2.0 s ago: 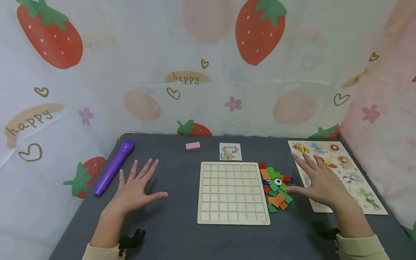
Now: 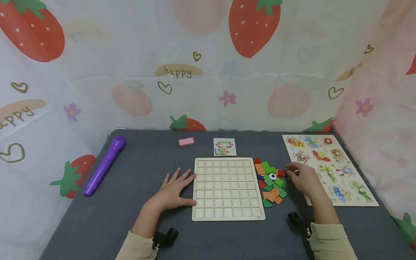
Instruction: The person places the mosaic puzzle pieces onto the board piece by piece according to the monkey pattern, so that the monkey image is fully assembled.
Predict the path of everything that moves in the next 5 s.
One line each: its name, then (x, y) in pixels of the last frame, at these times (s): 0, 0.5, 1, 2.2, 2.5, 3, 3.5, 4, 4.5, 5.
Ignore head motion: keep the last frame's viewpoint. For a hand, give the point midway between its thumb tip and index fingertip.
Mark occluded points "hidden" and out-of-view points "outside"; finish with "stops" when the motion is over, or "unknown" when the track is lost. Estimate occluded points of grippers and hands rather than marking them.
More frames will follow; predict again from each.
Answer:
blue semicircle tile: (287, 173) (287, 172) (281, 169) (251, 176) (248, 177) stops
orange square tile: (261, 171) (261, 171) (261, 171) hidden hidden hidden (259, 170) (258, 170) (243, 175) (242, 176)
right hand: (276, 167) (277, 171) (273, 168) (245, 172) (243, 173) (249, 168) (253, 166) (252, 168) (239, 170) (237, 171)

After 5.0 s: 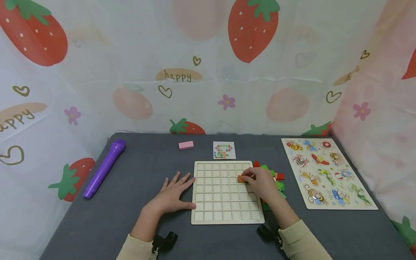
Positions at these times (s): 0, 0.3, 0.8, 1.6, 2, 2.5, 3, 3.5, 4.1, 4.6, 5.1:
red quarter-circle tile: (256, 164) (256, 164) (256, 164) (256, 164) (256, 164) (245, 169) (241, 173) stops
right hand: (237, 174) (235, 176) (246, 166) (250, 161) (251, 160) (241, 164) (235, 168) (234, 170) (233, 166) (234, 169) (240, 165)

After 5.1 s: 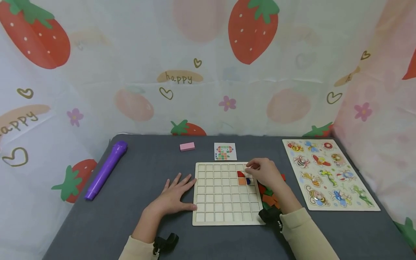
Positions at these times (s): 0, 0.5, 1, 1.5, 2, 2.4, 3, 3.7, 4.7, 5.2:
red quarter-circle tile: (283, 177) (282, 177) (280, 178) (281, 177) (279, 172) (266, 176) (247, 186) (242, 188) stops
right hand: (241, 166) (262, 169) (273, 173) (274, 174) (271, 167) (259, 173) (243, 180) (238, 183) (238, 182) (243, 178)

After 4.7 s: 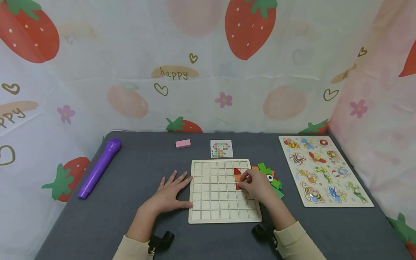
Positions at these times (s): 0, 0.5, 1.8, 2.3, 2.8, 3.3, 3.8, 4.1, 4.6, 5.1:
dark green square tile: hidden hidden (266, 182) (267, 182) (265, 179) (248, 176) (234, 182) (231, 185) stops
right hand: (235, 179) (239, 175) (258, 180) (259, 180) (259, 179) (243, 172) (231, 176) (228, 179) (228, 180) (247, 170)

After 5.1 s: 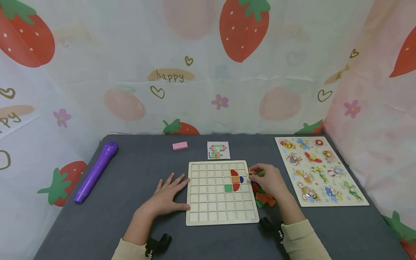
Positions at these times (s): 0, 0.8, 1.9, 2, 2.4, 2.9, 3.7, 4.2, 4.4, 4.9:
round eye tile: hidden (255, 176) (240, 173) (236, 174) (229, 179) stops
right hand: (244, 171) (249, 173) (236, 170) (233, 171) (226, 175) (223, 175) (237, 169) (253, 163) (258, 163) (255, 167)

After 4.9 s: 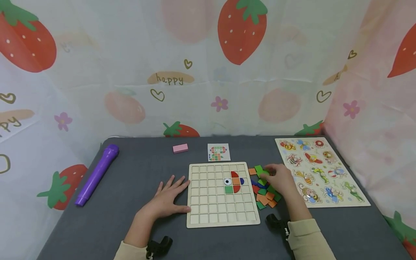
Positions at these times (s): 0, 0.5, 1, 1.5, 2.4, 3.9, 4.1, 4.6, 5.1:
light green square tile: (263, 174) (262, 173) (258, 173) (244, 174) (227, 174) stops
right hand: (255, 169) (255, 171) (252, 171) (241, 171) (225, 169) (250, 164) (253, 164) (259, 168) (252, 167)

